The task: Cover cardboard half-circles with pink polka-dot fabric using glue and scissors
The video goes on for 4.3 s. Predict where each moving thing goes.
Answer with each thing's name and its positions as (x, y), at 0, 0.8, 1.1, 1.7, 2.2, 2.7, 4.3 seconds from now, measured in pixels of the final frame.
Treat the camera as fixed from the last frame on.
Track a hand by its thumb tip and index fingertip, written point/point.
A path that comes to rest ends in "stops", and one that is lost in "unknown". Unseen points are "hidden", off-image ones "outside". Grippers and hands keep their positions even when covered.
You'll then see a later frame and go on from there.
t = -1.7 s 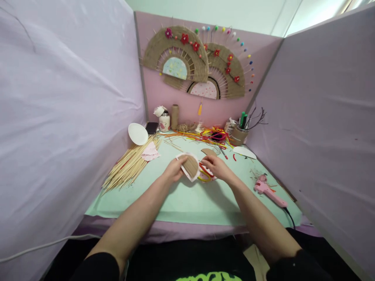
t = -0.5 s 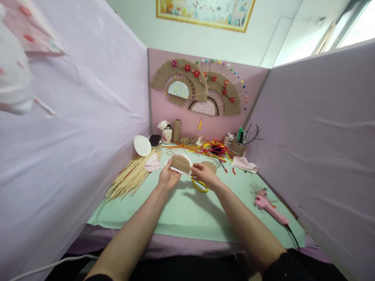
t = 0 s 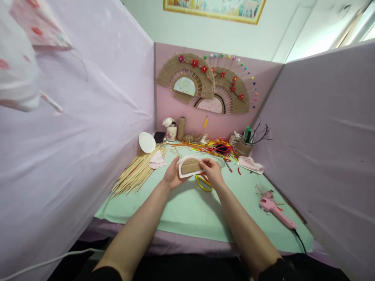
fabric-backed cardboard half-circle: (190, 166) (188, 168) (189, 171) (180, 164) (183, 164) (178, 168) (174, 170)
left hand: (180, 155)/(192, 159) (187, 164)/(187, 160) (187, 165)/(186, 162) (179, 162)/(178, 157) (185, 162)/(182, 157) (182, 162)/(181, 154) (195, 175)/(195, 173)
right hand: (199, 162)/(201, 161) (203, 164)/(203, 165) (202, 165)/(202, 167) (215, 163)/(214, 166) (224, 166)/(228, 167) (212, 165)/(215, 163) (160, 150)/(159, 149)

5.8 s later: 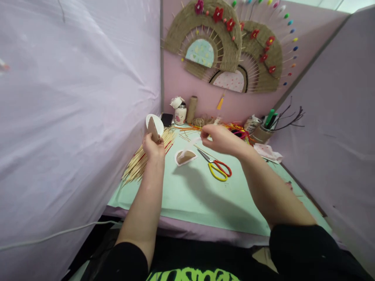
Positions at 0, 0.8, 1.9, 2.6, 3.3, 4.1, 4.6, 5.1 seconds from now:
brown cardboard half-circle: (153, 129) (181, 132) (183, 134) (211, 163) (213, 178) (224, 172) (214, 176) (213, 180)
pink polka-dot fabric piece: (195, 139) (201, 185) (208, 171) (211, 180) (217, 184) (217, 184) (217, 184) (213, 185)
red and yellow scissors: (216, 165) (215, 156) (222, 155) stops
left hand: (153, 133)/(151, 132) (178, 134)/(177, 132) (180, 136)/(178, 133) (210, 162)/(211, 156) (208, 178)/(212, 165) (218, 172)/(216, 170) (205, 177)/(208, 170) (200, 182)/(204, 171)
right hand: (204, 140)/(201, 141) (222, 163)/(220, 158) (221, 174)/(224, 171) (214, 198)/(215, 178) (218, 186)/(219, 169) (232, 168)/(222, 176) (222, 182)/(218, 174) (223, 188)/(218, 178)

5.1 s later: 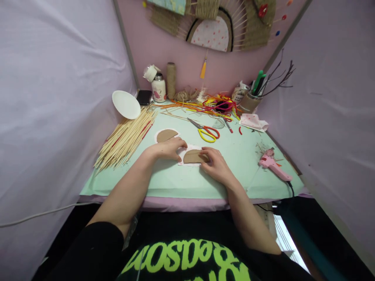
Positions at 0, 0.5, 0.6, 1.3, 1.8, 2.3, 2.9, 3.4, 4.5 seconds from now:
brown cardboard half-circle: (195, 157) (198, 157) (200, 156) (188, 129) (190, 137) (194, 144) (194, 146) (195, 146) (192, 140)
pink hot glue gun: (273, 165) (273, 165) (273, 165) (271, 159) (264, 143) (220, 153) (221, 152) (224, 151) (225, 150)
left hand: (181, 160)/(186, 149) (195, 161)/(195, 152) (195, 162)/(195, 153) (188, 130)/(191, 124) (186, 146)/(195, 125) (190, 153)/(200, 135) (190, 156)/(201, 137) (190, 155)/(202, 137) (188, 150)/(198, 130)
right hand: (204, 163)/(199, 154) (234, 154)/(227, 148) (251, 152)/(244, 146) (269, 162)/(271, 161) (265, 144)/(249, 142) (221, 160)/(209, 161) (220, 161)/(212, 163) (223, 158)/(215, 164) (225, 157)/(215, 156)

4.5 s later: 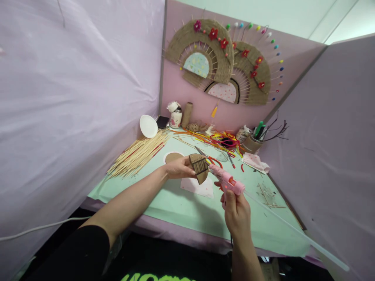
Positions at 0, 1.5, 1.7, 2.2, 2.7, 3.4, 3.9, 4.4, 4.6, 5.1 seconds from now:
brown cardboard half-circle: (199, 167) (195, 156) (194, 155) (201, 169) (202, 171) (197, 161) (195, 159) (203, 173) (203, 176) (201, 180)
pink hot glue gun: (227, 182) (225, 183) (224, 183) (226, 184) (224, 184) (223, 184) (233, 184) (261, 199) (269, 203) (273, 211)
left hand: (195, 175)/(206, 159) (193, 164)/(198, 147) (193, 162)/(197, 146) (199, 175)/(205, 159) (199, 178)/(206, 162) (195, 169)/(201, 153) (194, 166)/(198, 150) (197, 180)/(207, 164) (198, 181)/(206, 164) (198, 185)/(205, 167)
right hand: (227, 188)/(218, 186) (224, 189)/(220, 198) (224, 190)/(219, 199) (225, 192)/(215, 190) (224, 191)/(215, 196) (222, 192)/(217, 200) (234, 189)/(229, 197) unknown

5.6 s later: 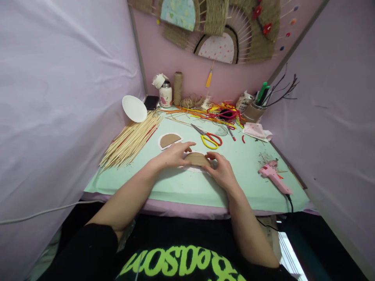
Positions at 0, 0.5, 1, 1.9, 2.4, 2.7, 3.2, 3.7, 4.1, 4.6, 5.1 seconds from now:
pink polka-dot fabric piece: (195, 169) (195, 169) (195, 169) (196, 166) (195, 154) (194, 155) (192, 157) (193, 170) (197, 160) stops
left hand: (189, 162)/(196, 145) (190, 163)/(197, 146) (190, 164)/(197, 146) (188, 151)/(194, 149) (197, 179)/(201, 161) (196, 181)/(204, 163) (202, 176)/(206, 165) (207, 160)/(191, 162) (212, 156)/(203, 158) (207, 161)/(203, 162) (206, 162)/(203, 161)
right hand: (204, 164)/(206, 155) (205, 165)/(206, 157) (205, 165)/(205, 158) (209, 161)/(205, 157) (198, 175)/(193, 162) (199, 174)/(192, 162) (197, 173)/(185, 163) (199, 164)/(198, 169) (233, 104)/(231, 105) unknown

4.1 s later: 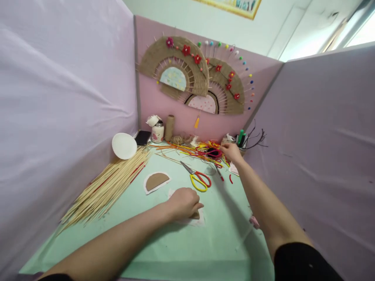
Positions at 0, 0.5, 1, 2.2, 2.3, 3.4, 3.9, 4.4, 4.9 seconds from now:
red ribbon: hidden hidden hidden (209, 129) (203, 129) (159, 114) (161, 125) (160, 150) (160, 154)
tangle of colorful pipe cleaners: (209, 152) (209, 152) (209, 152) (208, 149) (210, 150) (210, 157) (210, 158) (206, 158) (210, 162)
left hand: (203, 205)/(194, 206) (198, 210)/(194, 210) (197, 210)/(194, 209) (196, 131)/(197, 136) (203, 122)/(204, 130) (151, 87)/(156, 93) (160, 97)/(159, 105) (167, 145)/(162, 140) (183, 203)/(183, 189)

